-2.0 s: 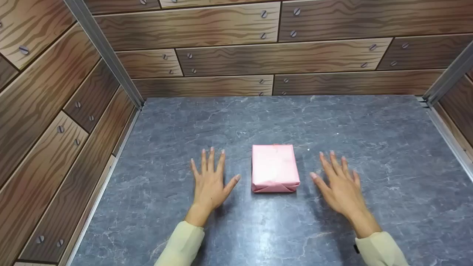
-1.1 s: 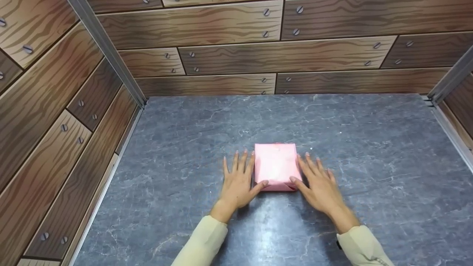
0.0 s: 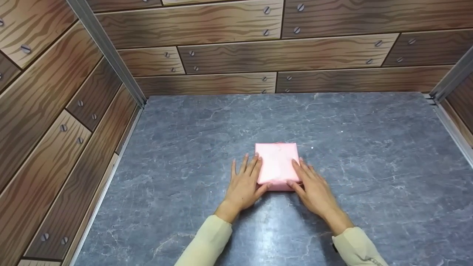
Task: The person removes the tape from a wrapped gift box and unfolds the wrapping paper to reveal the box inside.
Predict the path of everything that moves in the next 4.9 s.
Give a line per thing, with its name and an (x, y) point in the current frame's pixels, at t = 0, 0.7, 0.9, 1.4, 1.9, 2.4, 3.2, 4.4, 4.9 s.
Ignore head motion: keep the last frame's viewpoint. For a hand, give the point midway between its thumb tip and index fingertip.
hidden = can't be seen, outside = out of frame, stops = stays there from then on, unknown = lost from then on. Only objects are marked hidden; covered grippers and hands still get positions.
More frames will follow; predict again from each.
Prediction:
left hand: (272, 173) (270, 175) (270, 176) (272, 180) (266, 170) (262, 161) (263, 170) (267, 172) (269, 174)

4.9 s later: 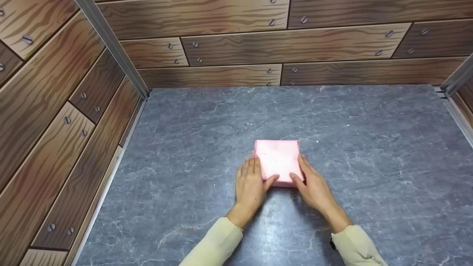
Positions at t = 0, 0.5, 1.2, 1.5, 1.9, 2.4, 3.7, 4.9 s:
right hand: (301, 166) (298, 162) (298, 163) (298, 162) (298, 162) (299, 162) (303, 163) (314, 160)

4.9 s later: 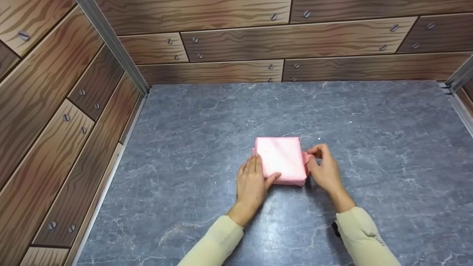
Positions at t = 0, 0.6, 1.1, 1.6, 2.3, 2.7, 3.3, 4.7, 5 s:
right hand: (316, 157) (326, 151) (307, 157) (302, 161) (302, 164) (301, 163) (302, 160) (312, 155) (313, 156)

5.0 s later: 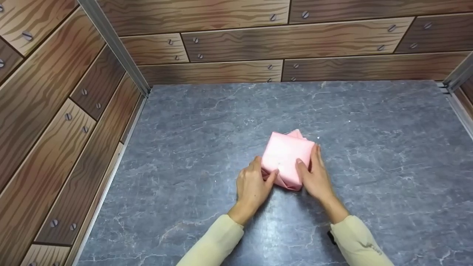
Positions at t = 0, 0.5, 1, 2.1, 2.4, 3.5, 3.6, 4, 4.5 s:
pink wrapped gift box: (287, 159) (288, 158) (282, 159) (284, 160) (285, 160) (280, 161) (280, 161) (278, 159) (274, 160)
left hand: (274, 166) (276, 161) (276, 169) (273, 149) (274, 149) (268, 159) (268, 157) (270, 161) (270, 167)
right hand: (312, 155) (306, 169) (303, 163) (304, 178) (304, 177) (305, 166) (303, 173) (297, 174) (298, 167)

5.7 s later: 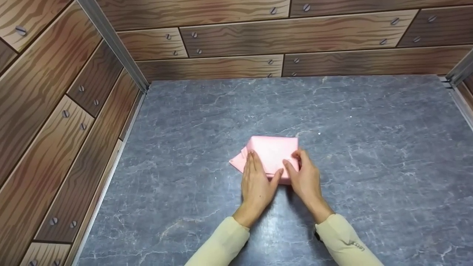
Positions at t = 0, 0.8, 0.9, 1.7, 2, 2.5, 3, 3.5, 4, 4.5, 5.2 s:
left hand: (272, 163) (273, 163) (273, 163) (273, 163) (272, 163) (272, 162) (266, 153) (267, 165) (263, 152) (261, 152) (268, 171)
right hand: (294, 161) (295, 161) (296, 161) (321, 155) (327, 154) (303, 159) (300, 163) (301, 158) (306, 169) (301, 172) (300, 159)

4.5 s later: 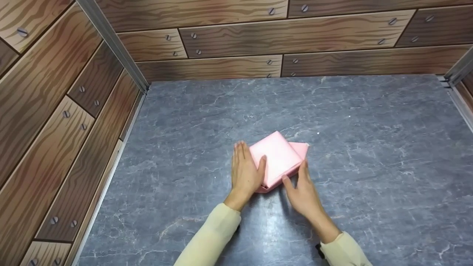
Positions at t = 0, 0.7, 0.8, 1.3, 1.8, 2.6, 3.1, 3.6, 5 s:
left hand: (260, 152) (267, 170) (269, 173) (267, 160) (270, 165) stops
right hand: (300, 171) (299, 159) (299, 158) (299, 165) (296, 159) (292, 159) (292, 158) (293, 159) (319, 159)

